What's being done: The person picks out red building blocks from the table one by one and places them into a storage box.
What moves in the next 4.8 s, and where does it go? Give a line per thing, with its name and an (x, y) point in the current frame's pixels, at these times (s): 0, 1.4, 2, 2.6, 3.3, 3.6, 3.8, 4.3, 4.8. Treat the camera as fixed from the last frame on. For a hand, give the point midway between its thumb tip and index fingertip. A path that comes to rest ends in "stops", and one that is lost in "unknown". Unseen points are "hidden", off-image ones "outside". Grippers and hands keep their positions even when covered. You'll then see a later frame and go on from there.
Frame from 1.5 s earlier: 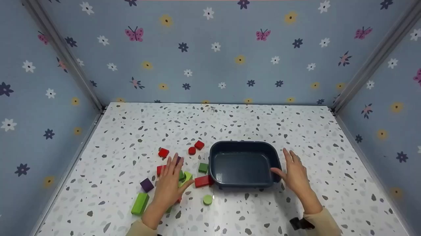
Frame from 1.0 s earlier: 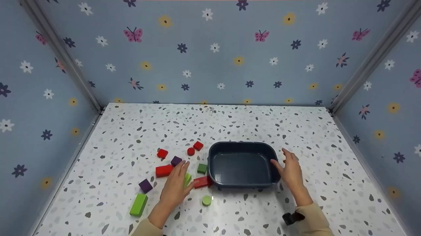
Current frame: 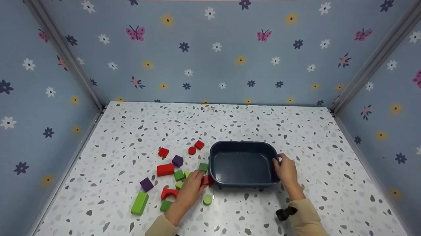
red rectangular block: (205, 180) (208, 181) (210, 186) (221, 186) (229, 177) (229, 175) stops
left hand: (201, 175) (199, 178) (201, 184) (212, 183) (221, 174) (222, 173) stops

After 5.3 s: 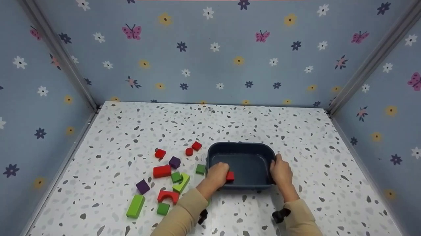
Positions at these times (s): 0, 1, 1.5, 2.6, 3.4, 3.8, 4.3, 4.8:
left hand: (220, 171) (220, 170) (221, 170) (208, 160) (183, 164) (175, 168) (169, 177) (171, 186)

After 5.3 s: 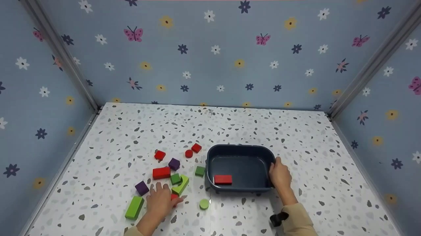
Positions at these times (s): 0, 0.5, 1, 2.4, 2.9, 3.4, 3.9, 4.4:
red arch block: (174, 197) (174, 197) (174, 196) (187, 185) (196, 178) (204, 173) (212, 170) (223, 167)
left hand: (170, 190) (169, 195) (169, 196) (182, 184) (191, 179) (201, 174) (207, 170) (218, 168)

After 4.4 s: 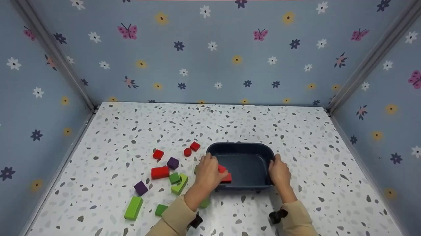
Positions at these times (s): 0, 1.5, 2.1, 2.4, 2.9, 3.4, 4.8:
red arch block: (221, 168) (233, 163) (233, 164) (233, 165) hidden hidden hidden
left hand: (217, 166) (228, 160) (226, 159) (225, 158) (224, 158) (224, 159) (223, 150)

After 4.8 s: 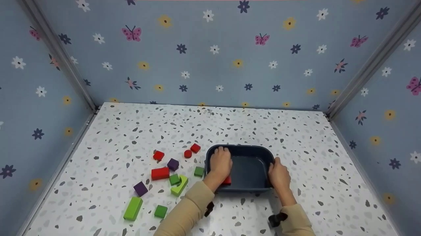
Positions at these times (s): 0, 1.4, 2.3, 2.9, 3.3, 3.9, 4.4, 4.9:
left hand: (223, 152) (190, 154) (172, 160) (162, 166) (158, 167) stops

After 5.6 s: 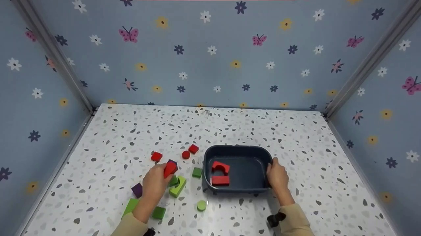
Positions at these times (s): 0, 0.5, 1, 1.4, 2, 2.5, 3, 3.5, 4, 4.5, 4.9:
red rectangular block: (169, 170) (180, 169) (193, 168) (202, 165) (217, 164) (229, 166) (238, 169) (244, 171) (245, 172) stops
left hand: (165, 167) (178, 167) (191, 165) (201, 162) (214, 162) (225, 164) (233, 169) (237, 171) stops

